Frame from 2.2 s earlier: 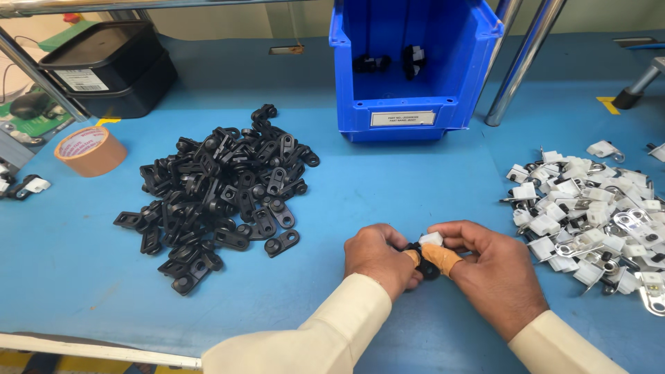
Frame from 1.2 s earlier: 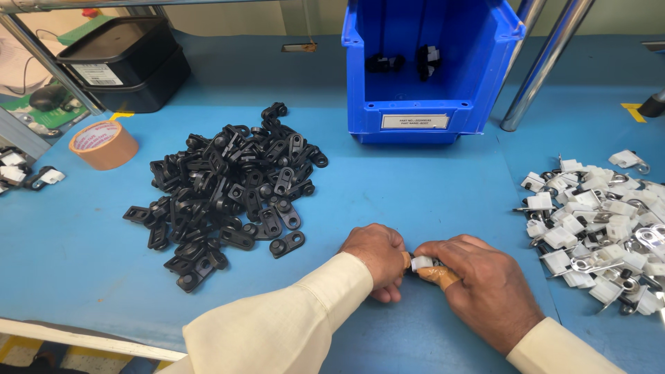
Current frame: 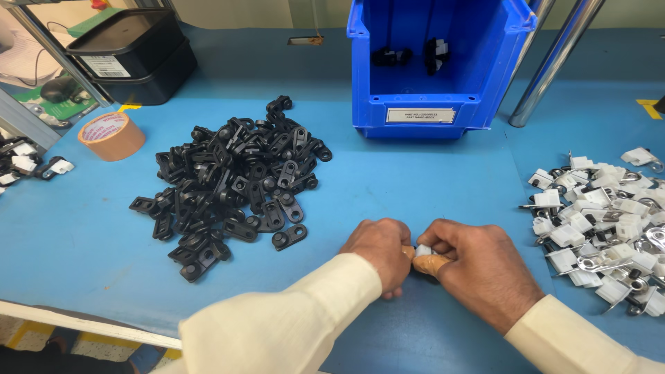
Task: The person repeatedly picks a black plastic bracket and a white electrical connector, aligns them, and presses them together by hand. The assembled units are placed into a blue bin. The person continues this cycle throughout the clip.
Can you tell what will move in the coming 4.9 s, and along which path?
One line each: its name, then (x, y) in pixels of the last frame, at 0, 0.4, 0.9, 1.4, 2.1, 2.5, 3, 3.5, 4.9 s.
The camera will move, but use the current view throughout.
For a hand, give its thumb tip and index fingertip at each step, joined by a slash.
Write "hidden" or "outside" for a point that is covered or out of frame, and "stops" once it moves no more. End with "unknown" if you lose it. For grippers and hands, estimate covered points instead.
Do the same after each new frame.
black plastic bracket: hidden (412, 253) (423, 269) (424, 272) (414, 256) (400, 261) (411, 262) (415, 268) hidden
white connector with metal tab: (423, 250) (422, 244) (419, 246) (424, 246) (424, 255) (394, 247) (405, 248) (407, 259) (427, 280)
left hand: (394, 256)/(405, 257) (406, 271)/(404, 268) (398, 260)/(409, 268) (407, 273)/(408, 268) (418, 270)/(417, 246) (405, 268)/(390, 242) (408, 270)/(408, 241) (409, 276)/(402, 249) (417, 276)/(416, 265)
right hand: (422, 259)/(425, 240) (437, 257)/(419, 233) (428, 254)/(414, 238) (429, 244)/(422, 240) (439, 243)/(429, 244) (429, 230)/(424, 244) (426, 252)/(425, 261) (440, 273)/(421, 258) (434, 265)/(431, 260)

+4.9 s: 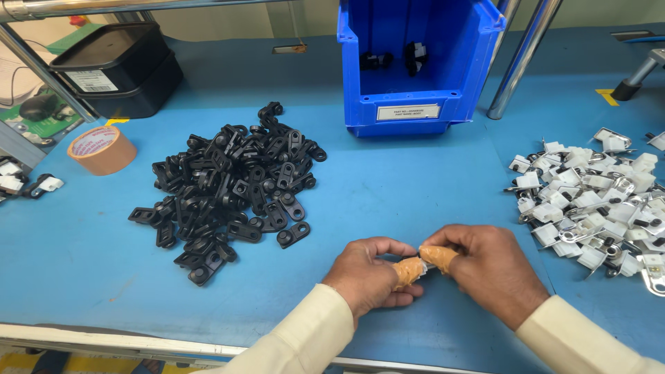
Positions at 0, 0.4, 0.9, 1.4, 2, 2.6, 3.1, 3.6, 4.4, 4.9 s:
black plastic bracket: hidden (421, 234) (416, 234) (421, 241) (423, 255) (422, 248) (421, 255) (416, 125) (404, 56) (404, 56)
white connector with metal tab: (426, 266) (422, 239) (417, 235) (423, 245) (429, 259) (422, 249) (429, 251) (424, 117) (400, 48) (400, 48)
black plastic bracket: (293, 235) (293, 235) (293, 235) (293, 235) (293, 235) (293, 235) (293, 235) (293, 235) (293, 235) (347, 253)
left hand: (417, 263)/(414, 253) (408, 249)/(415, 243) (412, 243)/(411, 243) (407, 257)/(414, 251) (417, 268)/(415, 258) (415, 258)/(414, 256) (426, 272)/(412, 244) (384, 268)/(378, 250) (283, 248)/(281, 223) (346, 258)/(347, 233)
right hand: (431, 251)/(428, 248) (443, 235)/(434, 247) (445, 245)/(426, 247) (437, 240)/(428, 245) (435, 241)/(428, 241) (458, 269)/(430, 235) (448, 238)/(437, 240) (449, 127)/(439, 118) (417, 274)/(409, 263) (516, 181)/(527, 168)

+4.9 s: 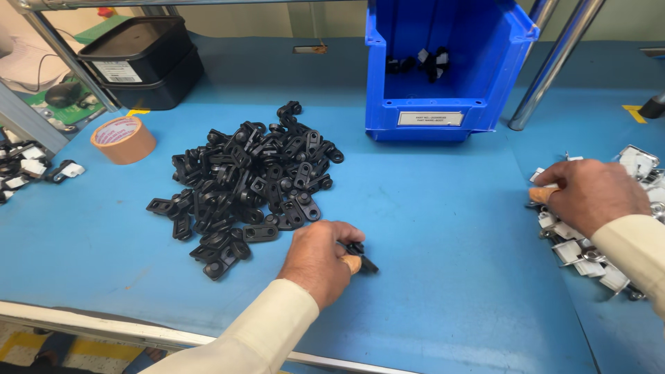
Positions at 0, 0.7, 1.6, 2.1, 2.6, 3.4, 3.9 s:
black plastic bracket: (361, 258) (393, 255) (394, 253) (416, 257) (413, 250) (410, 254) (416, 251)
white connector with metal tab: hidden (459, 229) (450, 231) (436, 236) (422, 245) (417, 246) (418, 236)
left hand: (357, 262)/(359, 237) (384, 255)/(385, 241) (380, 255)/(373, 245) (403, 254)/(390, 253) (398, 257)/(397, 248) (397, 247)/(400, 252) (394, 250)/(399, 256)
right hand: (534, 195)/(546, 182) (474, 241)/(469, 223) (451, 241)/(445, 211) (437, 245)/(434, 228) (426, 254)/(425, 233) (424, 254)/(420, 236) (420, 242)/(414, 230)

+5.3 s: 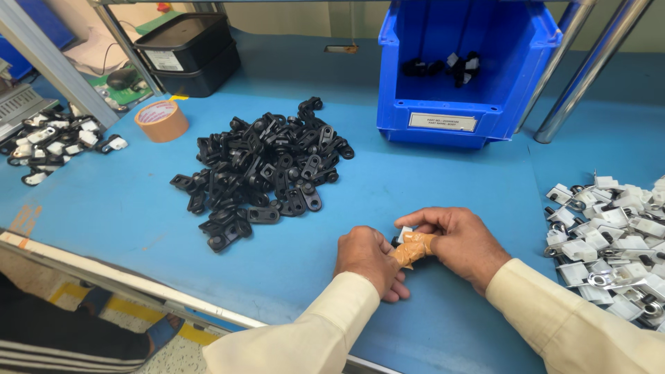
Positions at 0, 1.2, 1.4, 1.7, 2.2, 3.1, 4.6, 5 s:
black plastic bracket: (400, 246) (410, 258) (411, 257) (403, 245) (399, 253) (396, 249) (413, 255) (421, 247)
white connector with metal tab: (405, 234) (405, 230) (408, 231) (410, 246) (393, 244) (391, 249) (423, 260) (419, 249)
left hand: (395, 260)/(396, 261) (394, 253)/(400, 257) (402, 261)/(400, 260) (407, 263)/(402, 239) (387, 270)/(383, 236) (400, 268)/(394, 243) (409, 268)/(411, 257) (409, 257)/(418, 252)
right hand: (423, 248)/(399, 227) (418, 238)/(405, 221) (417, 232)/(408, 232) (418, 235)/(412, 238) (417, 229)/(409, 248) (434, 287)/(417, 255) (434, 250)/(429, 250) (437, 242)/(429, 252)

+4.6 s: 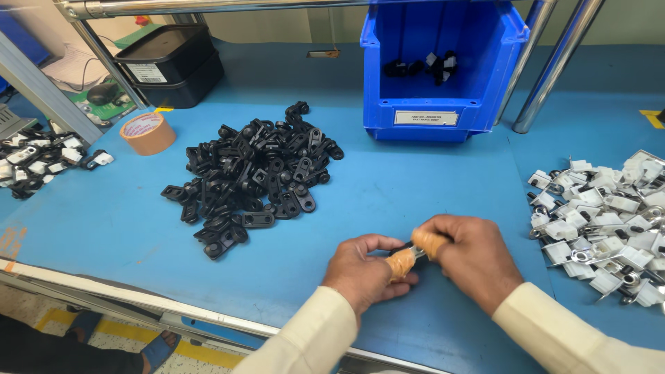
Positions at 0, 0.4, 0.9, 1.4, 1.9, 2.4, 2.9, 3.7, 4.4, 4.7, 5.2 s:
black plastic bracket: (407, 248) (414, 239) (413, 237) (411, 237) (419, 240) (421, 240) (424, 241) (420, 246) (410, 91) stops
white connector with metal tab: (417, 252) (413, 241) (412, 234) (411, 235) (420, 239) (421, 238) (423, 240) (424, 242) hidden hidden hidden
left hand: (405, 261)/(406, 250) (404, 249)/(412, 244) (405, 235)/(406, 241) (406, 239)/(411, 243) (412, 256)/(412, 249) (413, 251)/(412, 248) (404, 255)/(414, 246) (412, 257)/(413, 246) (289, 210)/(286, 183) (296, 204)/(303, 183) (328, 199)/(314, 182)
right hand: (427, 242)/(422, 243) (429, 234)/(423, 244) (436, 236)/(425, 243) (441, 224)/(430, 242) (446, 216)/(431, 233) (444, 212)/(427, 221) (445, 243)/(433, 208) (445, 236)/(440, 238) (423, 248)/(407, 234) (481, 202)/(482, 187) (491, 224)/(486, 207)

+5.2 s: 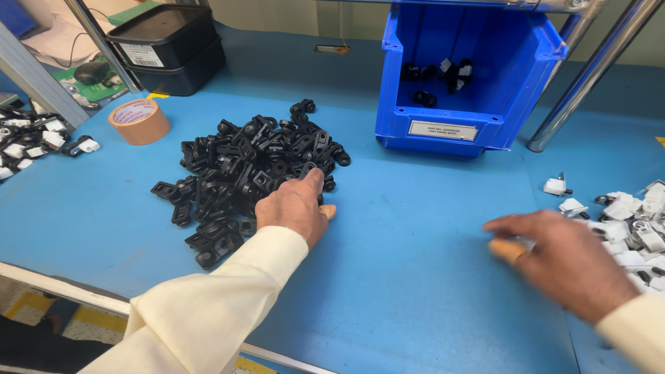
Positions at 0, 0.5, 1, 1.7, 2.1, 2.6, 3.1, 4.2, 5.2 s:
black plastic bracket: (314, 208) (320, 209) (319, 201) (342, 207) (374, 245) (375, 252) (388, 260) (412, 278) (404, 278)
white connector with metal tab: hidden (505, 255) (506, 262) (509, 259) (491, 260) (459, 267) (426, 279) (421, 275) (412, 274)
left hand: (330, 207)/(317, 188) (315, 203)/(314, 179) (325, 215)/(318, 185) (339, 206)/(327, 192) (368, 244)/(361, 229) (366, 247)/(359, 235) (379, 251)/(368, 245) (396, 284)/(389, 296) (390, 272)/(394, 284)
right hand: (499, 246)/(494, 227) (500, 234)/(506, 216) (495, 280)/(499, 249) (487, 261)/(498, 246) (479, 276)/(488, 249) (457, 278)/(466, 253) (428, 294)/(426, 261) (419, 290)/(426, 254) (424, 285)/(415, 262)

